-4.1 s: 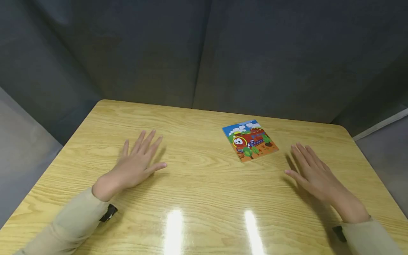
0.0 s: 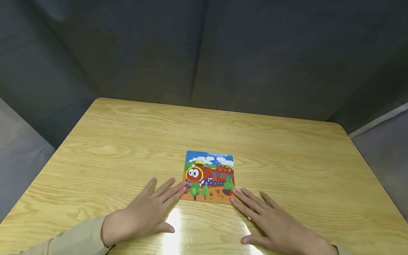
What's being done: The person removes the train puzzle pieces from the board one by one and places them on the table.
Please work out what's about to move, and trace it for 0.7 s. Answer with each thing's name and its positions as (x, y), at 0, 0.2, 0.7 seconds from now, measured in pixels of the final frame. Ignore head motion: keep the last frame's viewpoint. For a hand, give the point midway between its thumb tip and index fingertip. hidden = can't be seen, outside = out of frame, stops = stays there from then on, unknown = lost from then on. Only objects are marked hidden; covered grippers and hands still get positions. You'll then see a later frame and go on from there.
right hand: (241, 215) (242, 215) (242, 204)

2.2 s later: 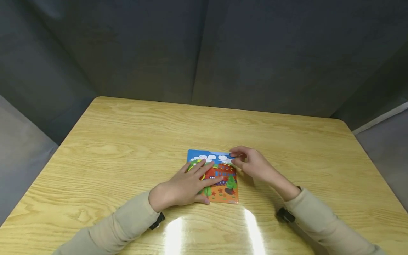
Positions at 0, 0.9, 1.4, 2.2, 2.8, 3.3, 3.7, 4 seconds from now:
puzzle piece with cloud and red train roof: (226, 163) (226, 162) (227, 161) (275, 164) (310, 165) stops
right hand: (236, 155) (237, 152) (233, 158) (279, 159) (314, 161) stops

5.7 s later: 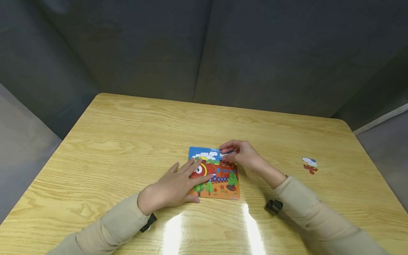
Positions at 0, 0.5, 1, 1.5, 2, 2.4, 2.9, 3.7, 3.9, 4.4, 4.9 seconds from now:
puzzle piece with clouds and green tabs: (214, 156) (213, 155) (214, 156) (241, 151) (276, 153) (287, 157) stops
right hand: (227, 152) (223, 153) (222, 154) (247, 148) (280, 149) (291, 153) (294, 155) (274, 150) (256, 149) (216, 153) (209, 153)

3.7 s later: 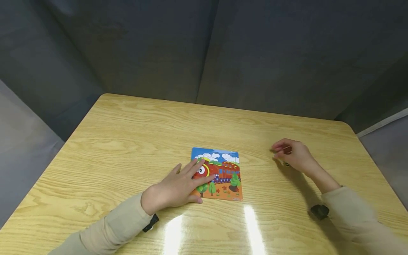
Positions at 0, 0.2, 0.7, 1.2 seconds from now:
right hand: (277, 151) (259, 150) (219, 153) (212, 154)

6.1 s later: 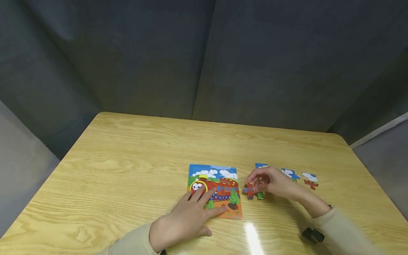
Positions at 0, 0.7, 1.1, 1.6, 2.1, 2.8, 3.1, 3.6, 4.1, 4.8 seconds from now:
puzzle piece with red boiler and blue wheels: (213, 188) (213, 188) (213, 188) (213, 188) (213, 188) (213, 188) (213, 188) (213, 188) (214, 188) (241, 185)

